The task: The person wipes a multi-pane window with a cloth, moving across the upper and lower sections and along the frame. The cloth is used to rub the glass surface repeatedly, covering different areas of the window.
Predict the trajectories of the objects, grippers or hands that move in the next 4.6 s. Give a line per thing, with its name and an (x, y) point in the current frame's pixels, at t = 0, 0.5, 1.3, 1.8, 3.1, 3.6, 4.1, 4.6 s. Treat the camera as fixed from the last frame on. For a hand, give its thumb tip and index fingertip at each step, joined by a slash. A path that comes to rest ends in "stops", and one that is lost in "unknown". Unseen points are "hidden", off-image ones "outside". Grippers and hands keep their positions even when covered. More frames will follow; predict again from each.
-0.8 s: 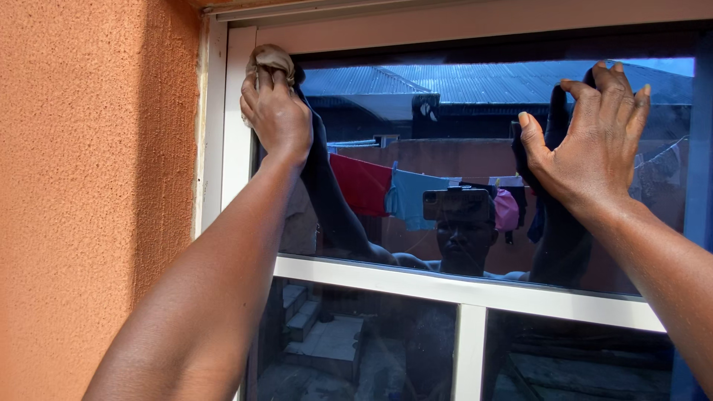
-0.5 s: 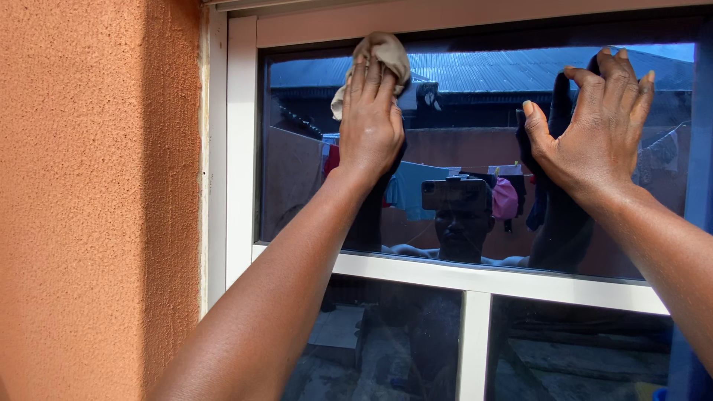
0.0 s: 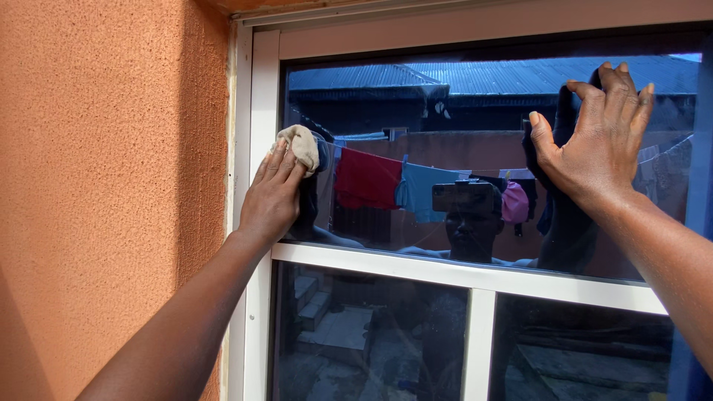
beige cleaning cloth: (297, 149) (279, 219) (341, 237) (524, 236) (639, 231) (612, 61) (616, 44) (491, 89)
left hand: (298, 179)/(305, 151) (283, 241)/(283, 223) (364, 246)/(360, 234) (540, 287)/(562, 244) (641, 269)/(676, 249) (650, 105)/(666, 58) (647, 81)/(657, 39) (529, 114)/(523, 74)
right hand: (537, 122)/(579, 91) (535, 117)/(575, 90) (574, 131)/(624, 83) (586, 124)/(627, 83) outside outside outside outside

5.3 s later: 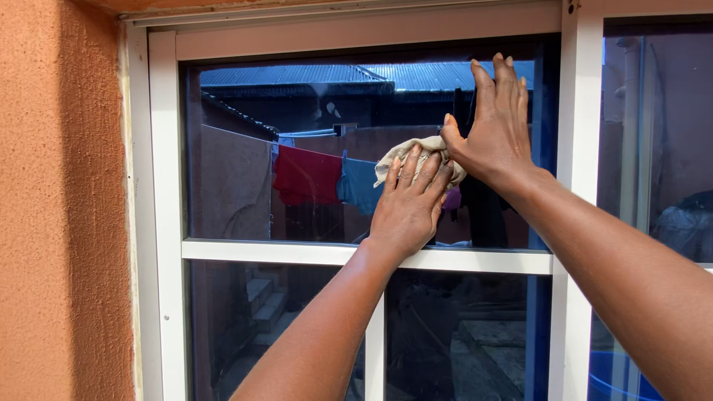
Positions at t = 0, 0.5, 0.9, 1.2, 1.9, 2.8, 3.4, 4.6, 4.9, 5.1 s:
beige cleaning cloth: (419, 163) (232, 206) (195, 159) (188, 213) (274, 204) (377, 141) (320, 106) (354, 145) (369, 126) (356, 125)
left hand: (443, 200)/(446, 167) (273, 213)/(244, 190) (248, 165)/(202, 146) (228, 236)/(196, 210) (328, 228)/(288, 197) (417, 194)/(400, 139) (377, 151)/(343, 97) (412, 200)/(379, 141) (430, 175)/(394, 121) (408, 181)/(381, 124)
right hand: (451, 123)/(483, 65) (436, 126)/(473, 80) (441, 130)/(477, 84) (438, 125)/(472, 85) (442, 126)/(475, 85) (442, 127)/(472, 90) stops

